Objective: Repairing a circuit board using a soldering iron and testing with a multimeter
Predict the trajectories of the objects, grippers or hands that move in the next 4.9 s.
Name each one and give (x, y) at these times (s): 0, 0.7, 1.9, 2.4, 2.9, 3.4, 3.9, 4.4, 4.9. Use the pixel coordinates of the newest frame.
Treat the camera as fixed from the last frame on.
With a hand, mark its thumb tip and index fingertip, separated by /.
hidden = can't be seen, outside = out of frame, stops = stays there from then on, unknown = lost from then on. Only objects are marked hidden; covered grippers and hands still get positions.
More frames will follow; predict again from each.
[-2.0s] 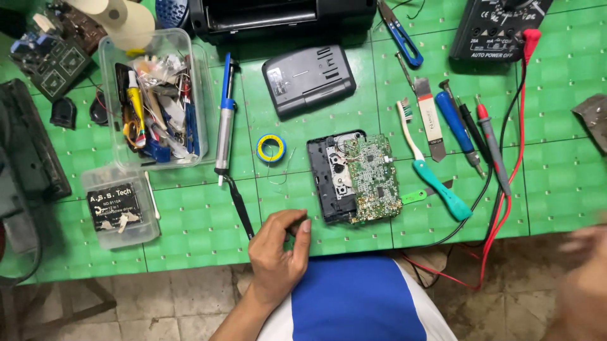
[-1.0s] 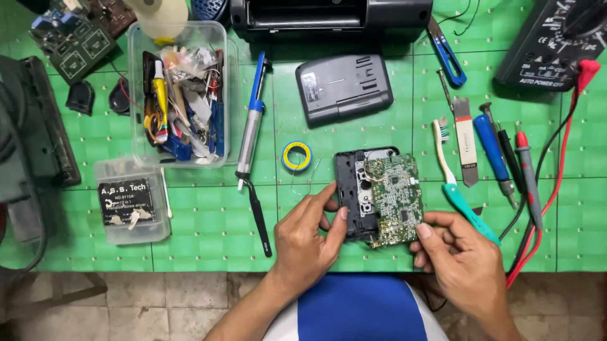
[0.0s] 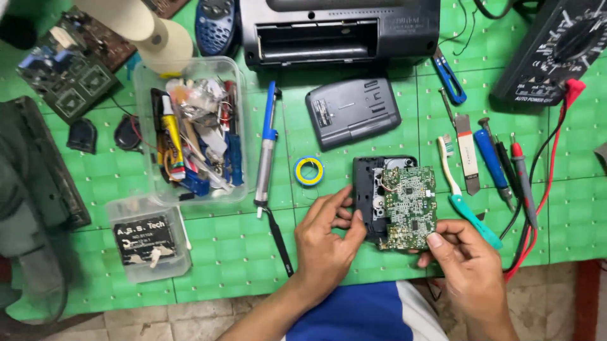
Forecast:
green and brown circuit board: (409, 208) (404, 191) (405, 187) (407, 188) (407, 191) (385, 198) (378, 192) (369, 190) (372, 192)
black cassette player chassis: (377, 199) (385, 188) (402, 188) (390, 184) (422, 182) stops
left hand: (356, 211)/(350, 185) (359, 203)/(353, 181) (367, 206)/(359, 185) (363, 206)/(356, 192) (383, 222)/(379, 200) (378, 230)/(367, 202) (351, 221)/(344, 200) (341, 214)/(335, 197) (344, 216)/(333, 207)
right hand: (432, 237)/(433, 231) (429, 217)/(427, 212) (428, 210)/(425, 206) (431, 214)/(429, 209) (430, 229)/(433, 220) (382, 245)/(389, 236) (359, 249)/(369, 232) (345, 248)/(351, 208) (351, 246)/(359, 220)

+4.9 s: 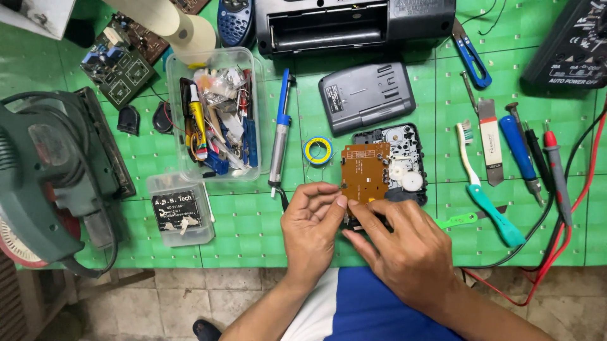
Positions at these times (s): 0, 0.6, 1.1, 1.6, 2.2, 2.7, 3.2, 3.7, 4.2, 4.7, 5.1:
green and brown circuit board: (365, 176) (365, 179) (365, 178) (369, 180) (371, 180) (372, 181) (371, 187) (371, 193) (374, 200) stops
left hand: (343, 199)/(334, 191) (344, 200)/(337, 188) (344, 199)/(337, 179) (348, 201)/(344, 184) (350, 200)/(345, 182) (351, 201)/(348, 183) (347, 197)/(344, 179) (350, 199)/(347, 183) (352, 202)/(350, 185) stops
right hand: (343, 227)/(352, 202) (344, 228)/(351, 206) (346, 228)/(353, 208) (355, 226)/(362, 186) (373, 213)/(356, 186) (375, 213)/(360, 187) (372, 187)/(364, 178) (362, 177)/(364, 177) (361, 177)/(362, 173) (359, 183)/(366, 173) (374, 180)/(373, 171)

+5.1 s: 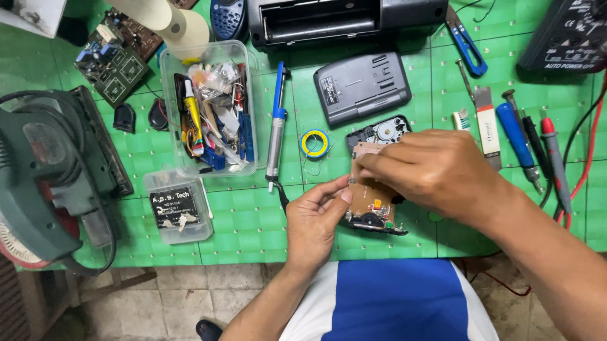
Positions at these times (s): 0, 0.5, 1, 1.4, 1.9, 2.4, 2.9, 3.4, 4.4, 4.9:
green and brown circuit board: (373, 191) (373, 186) (373, 184) stops
thin metal precision screwdriver: (466, 81) (466, 81) (466, 81) (456, 70) (444, 206) (389, 204) (379, 197) (376, 197) (374, 197) (399, 207)
right hand: (369, 171)/(367, 162) (576, 191)/(574, 181) (493, 114)/(502, 109) (469, 78)/(481, 82) (433, 194)/(437, 195) (384, 203)/(382, 198) (375, 197)/(376, 194) (372, 199)/(373, 198) (369, 199)/(371, 198) (398, 204)/(395, 201)

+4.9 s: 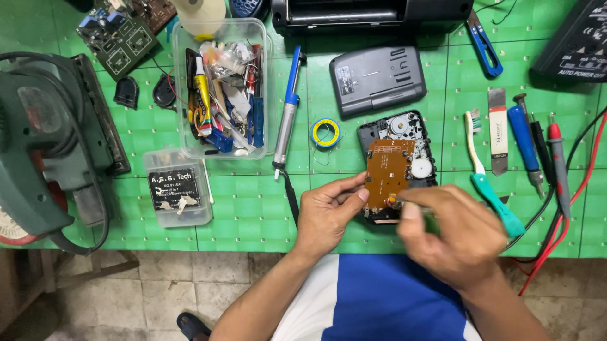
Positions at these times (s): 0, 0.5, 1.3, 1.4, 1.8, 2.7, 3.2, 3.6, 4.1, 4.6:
green and brown circuit board: (388, 178) (389, 180) (419, 177) (426, 178) (422, 182) (420, 178) (406, 181) (400, 178) stops
black cassette player chassis: (403, 149) (403, 149) (403, 149) (403, 149) (395, 165) (377, 177) (371, 178) (372, 172) (365, 175) (365, 175)
thin metal precision screwdriver: (413, 203) (455, 171) (452, 180) stops
left hand: (367, 194)/(366, 175) (373, 200)/(371, 182) (404, 211)/(402, 191) (391, 197)/(389, 195) (390, 188)/(375, 189) (362, 191)/(361, 185) (355, 181)/(358, 173) (391, 193)/(378, 179) (418, 216)/(412, 190) (351, 231)/(342, 231)
right hand: (414, 199)/(411, 196) (459, 176)/(472, 181) (428, 219)/(434, 211) (446, 217)/(449, 211) (449, 216)/(448, 212) (450, 208)/(447, 202) (434, 209)/(433, 200) (425, 211)/(426, 201) (438, 217)/(437, 197) (596, 241)/(593, 235)

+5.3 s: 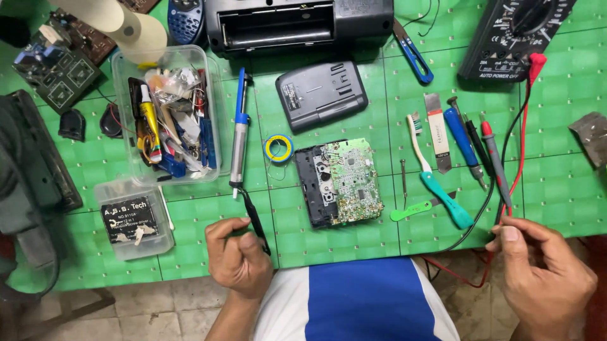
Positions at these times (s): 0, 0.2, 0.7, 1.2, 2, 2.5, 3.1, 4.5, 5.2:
blue and silver desoldering pump: (240, 132) (240, 132) (240, 132) (240, 132) (237, 102) (244, 108) (184, 220) (232, 136) (246, 128)
red and grey multimeter probe: (496, 163) (496, 163) (496, 163) (496, 163) (496, 163) (496, 163) (496, 163) (494, 155) (485, 149)
black multimeter probe: (479, 150) (479, 150) (479, 150) (479, 150) (479, 150) (479, 150) (479, 150) (479, 150) (475, 135)
left hand: (244, 231)/(249, 240) (241, 230)/(248, 236) (232, 228)/(217, 222) (237, 195)/(229, 190) (235, 121)/(227, 91) (240, 128)/(243, 95) (134, 247)/(213, 236) (251, 125)/(214, 89) (249, 121)/(233, 91)
right hand: (510, 224)/(511, 216) (509, 221)/(510, 214) (507, 214)/(502, 208) (532, 221)/(522, 213) (542, 229)/(537, 223) (540, 229)/(535, 223) (523, 221)/(518, 216) (522, 188)/(519, 180) (482, 149)/(495, 146)

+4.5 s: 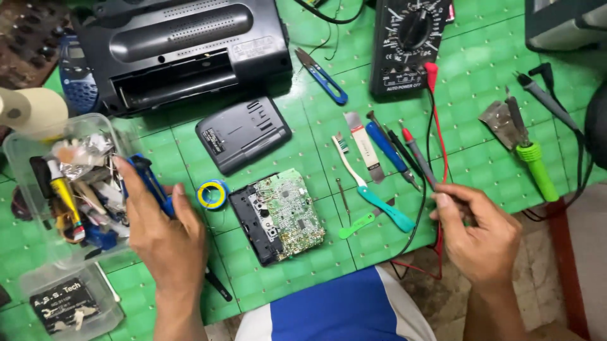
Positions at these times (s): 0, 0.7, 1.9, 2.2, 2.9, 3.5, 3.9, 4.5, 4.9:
blue and silver desoldering pump: (161, 197) (176, 185) (181, 203) stops
red and grey multimeter probe: (420, 161) (417, 152) (469, 225) (374, 276) (383, 231) (385, 211) (383, 212) (379, 209) (378, 210)
black multimeter probe: (404, 154) (402, 145) (438, 217) (334, 270) (259, 205) (268, 203) (270, 200) (275, 200) (276, 200)
left hand: (175, 186)/(120, 166) (168, 186)/(142, 162) (369, 277)/(377, 271) (338, 285)/(335, 269) (268, 202)/(277, 199) (285, 202)/(285, 202) (288, 200)/(289, 195) (294, 200)/(293, 196) (294, 200)/(293, 197)
right hand: (443, 194)/(440, 186) (410, 157)/(421, 152) (439, 236)/(449, 222) (360, 289)/(362, 272) (379, 217)/(359, 200) (357, 209)/(347, 194) (358, 206)/(344, 196) (353, 206)/(342, 195) (352, 205)/(340, 195)

